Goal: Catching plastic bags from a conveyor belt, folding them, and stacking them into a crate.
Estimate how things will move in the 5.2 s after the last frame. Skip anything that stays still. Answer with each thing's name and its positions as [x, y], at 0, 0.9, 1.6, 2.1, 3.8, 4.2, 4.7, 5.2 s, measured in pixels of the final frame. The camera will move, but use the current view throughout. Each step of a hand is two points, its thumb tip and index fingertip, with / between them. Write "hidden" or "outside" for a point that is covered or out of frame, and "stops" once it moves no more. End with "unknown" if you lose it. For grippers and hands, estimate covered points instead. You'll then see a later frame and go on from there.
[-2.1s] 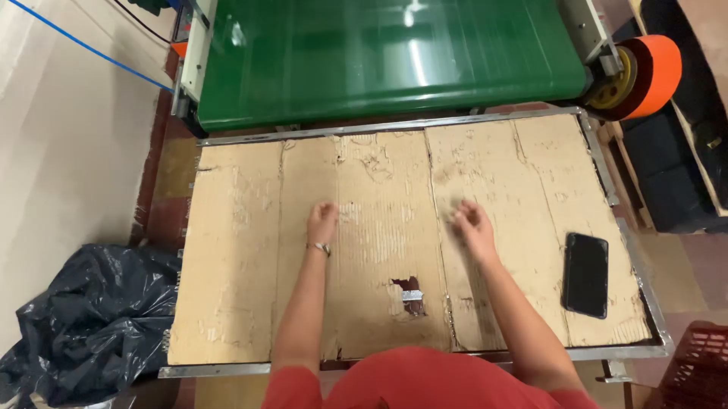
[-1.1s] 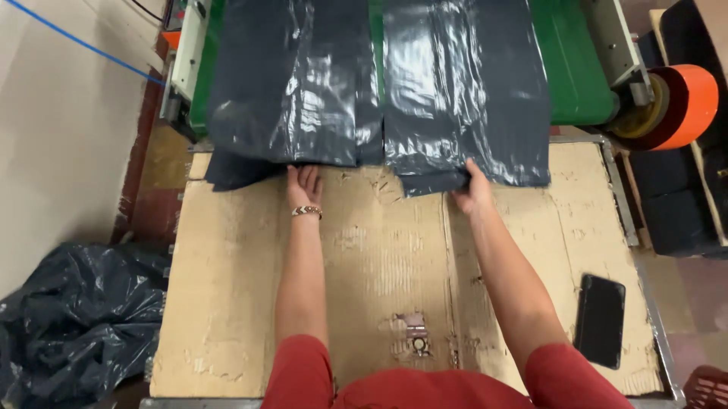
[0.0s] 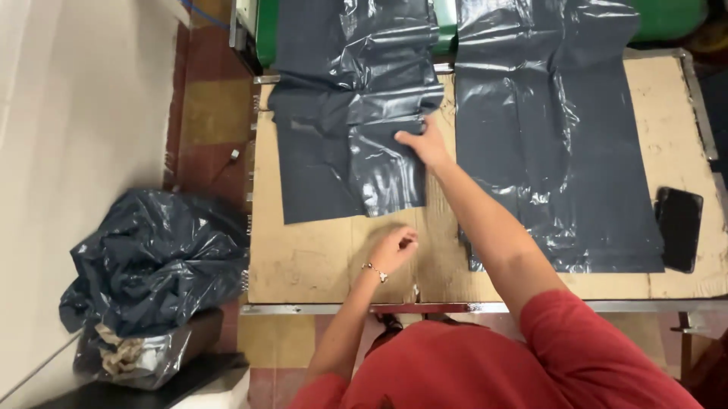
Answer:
dark gray plastic bag: [353, 108] [352, 169] [358, 176] [355, 177] [356, 181] [356, 185] [352, 171] [347, 141]
left hand: [417, 245]/[417, 234] [255, 256]/[265, 257] [296, 208]/[283, 207] [299, 202]/[288, 202] [373, 232]/[369, 225] [263, 214]/[290, 206] [301, 211]/[285, 212] [278, 216]/[260, 201]
right hand: [389, 135]/[408, 115] [433, 223]/[444, 213] [423, 213]/[436, 204] [415, 202]/[425, 201] [436, 183]/[450, 184] [446, 193]/[455, 189] [423, 189]/[433, 189] [406, 196]/[417, 192]

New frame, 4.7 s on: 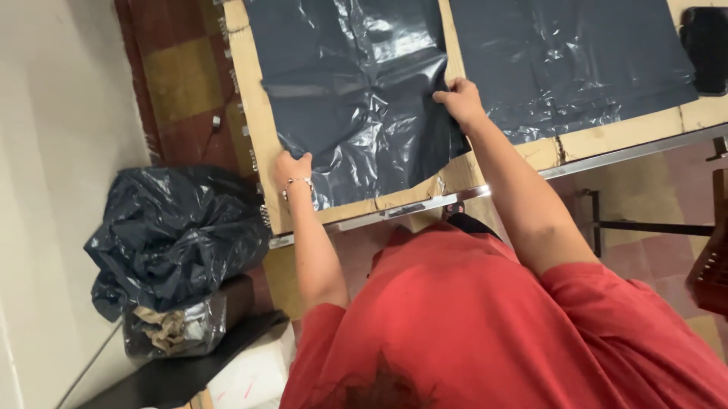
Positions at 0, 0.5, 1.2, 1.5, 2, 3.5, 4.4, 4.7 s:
dark gray plastic bag: [355, 93] [342, 58] [350, 30] [373, 116] [346, 57] [369, 62] [374, 96] [378, 98]
left hand: [309, 153]/[293, 159] [288, 162]/[266, 150] [306, 189]/[310, 180] [293, 321]/[296, 295] [165, 23]/[216, 51] [283, 56]/[314, 57] [310, 171]/[316, 161] [336, 175]/[330, 176]
right hand: [434, 97]/[445, 94] [417, 109]/[427, 104] [443, 91]/[448, 53] [541, 190]/[508, 178] outside [427, 5]/outside [477, 93]/[465, 89] [457, 115]/[459, 112]

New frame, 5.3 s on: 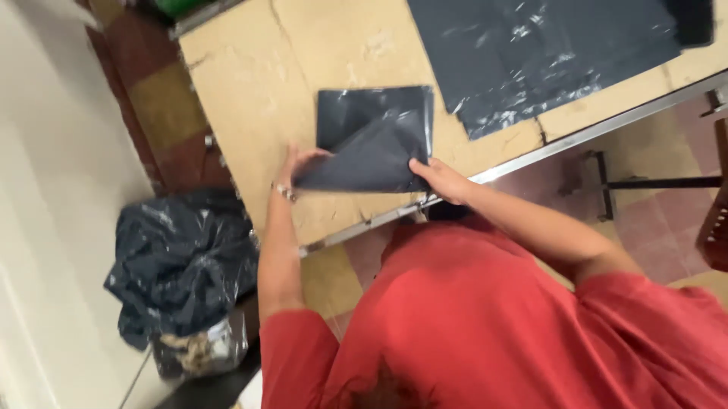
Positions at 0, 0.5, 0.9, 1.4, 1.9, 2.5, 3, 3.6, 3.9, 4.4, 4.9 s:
dark gray plastic bag: [373, 139] [340, 163] [332, 156] stops
dark gray plastic bag: [540, 55] [540, 55] outside outside outside outside outside outside [540, 5] [610, 5] outside
left hand: [296, 140]/[330, 154] [326, 152]/[306, 141] [574, 48]/outside [586, 90]/[577, 44] [576, 105]/[583, 66] [498, 118]/[494, 94] [499, 97]/[495, 97] [466, 94]/[471, 85] [524, 142]/[519, 142] [497, 113]/[487, 108] [416, 106]/[436, 114]
right hand: [415, 162]/[411, 168] [534, 58]/[537, 54] outside outside outside outside [620, 33]/[633, 5] [493, 149]/[489, 135] [592, 108]/[593, 92] outside outside

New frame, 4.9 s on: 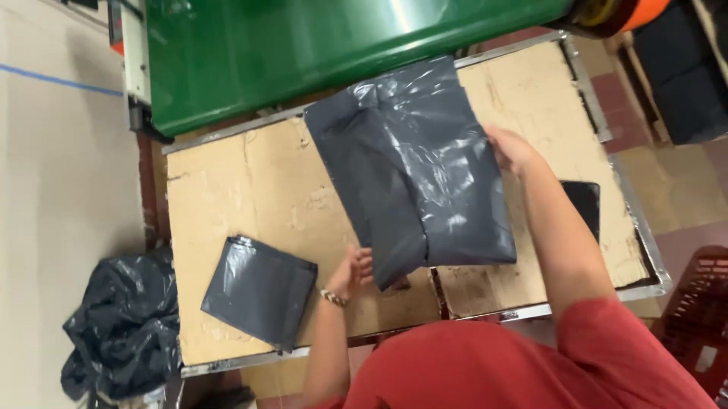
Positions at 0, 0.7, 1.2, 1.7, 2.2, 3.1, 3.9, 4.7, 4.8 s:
dark gray plastic bag: [415, 170] [407, 203] [410, 204] [405, 195] [427, 250] [427, 257] [462, 282] [501, 269] [506, 287]
left hand: [352, 244]/[371, 251] [350, 294]/[353, 305] [358, 262]/[336, 255] [425, 228]/[414, 207] [305, 222]/[340, 214] [382, 319]/[379, 314] [447, 312]/[440, 307] [460, 246]/[450, 237] [465, 269]/[454, 261]
right hand: [475, 122]/[473, 137] [513, 253]/[517, 253] [492, 199]/[509, 194] [443, 139]/[460, 128] [494, 235]/[498, 234] [473, 307]/[476, 294] [450, 352]/[452, 338] [517, 324]/[531, 313] [517, 322]/[532, 309]

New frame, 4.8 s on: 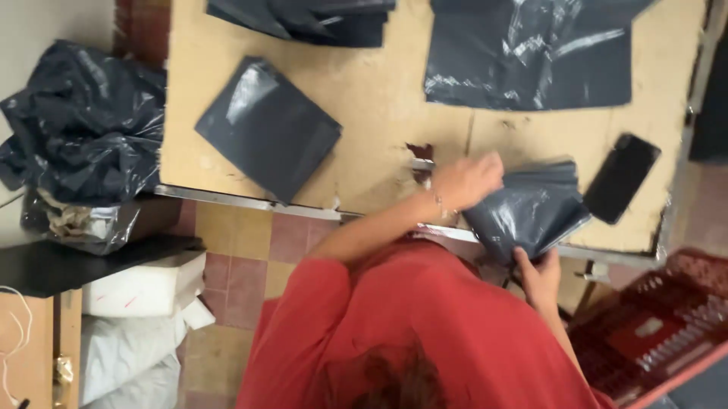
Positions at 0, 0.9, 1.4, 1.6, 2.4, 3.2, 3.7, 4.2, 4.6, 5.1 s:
dark gray plastic bag: [527, 211] [278, 126] [309, 180] [420, 210] [706, 366] hidden hidden hidden hidden hidden
dark gray plastic bag: [529, 51] [529, 51] [529, 51] [529, 51] [529, 51] outside [529, 33] [498, 96] [524, 172] [480, 96]
left hand: [501, 180]/[495, 168] [250, 90]/[228, 78] [283, 153]/[301, 142] [407, 219]/[409, 198] [448, 158]/[449, 157] [371, 121]/[372, 120] [482, 139]/[486, 133] [381, 159]/[376, 155] [308, 185]/[346, 176] [401, 50]/[391, 38]
right hand: [515, 247]/[532, 242] [310, 155]/[323, 142] [342, 187]/[349, 139] [469, 246]/[470, 226] outside/[727, 400] [592, 16]/[610, 4] [623, 84]/[618, 79] [560, 195]/[559, 187] [702, 260]/[691, 245] [580, 67]/[586, 67]

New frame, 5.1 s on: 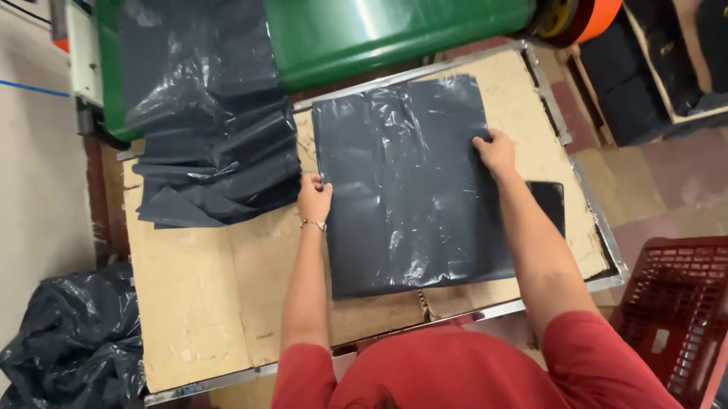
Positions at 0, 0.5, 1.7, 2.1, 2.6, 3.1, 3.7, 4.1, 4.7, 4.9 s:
dark gray plastic bag: [409, 187] [406, 168] [427, 232] [434, 249] [471, 253] [474, 255] [435, 262] stops
dark gray plastic bag: [210, 114] [210, 114] [210, 114] [210, 114] [210, 114] [210, 114] [219, 154] [207, 175] [237, 253] [254, 257]
left hand: [330, 181]/[318, 175] [434, 210]/[425, 177] [354, 250]/[338, 229] [413, 324]/[408, 322] [402, 217]/[415, 240] [421, 235]/[413, 229] [276, 331]/[270, 323] [275, 309]/[276, 306] [226, 283]/[225, 276] [178, 315]/[178, 311]
right hand: [475, 135]/[480, 132] [457, 125]/[485, 122] [521, 262]/[506, 251] [418, 307]/[407, 288] [496, 287]/[487, 287] [517, 293]/[524, 291] [275, 171]/[290, 160] [261, 206]/[269, 192] [302, 250]/[306, 244] [335, 261]/[342, 243]

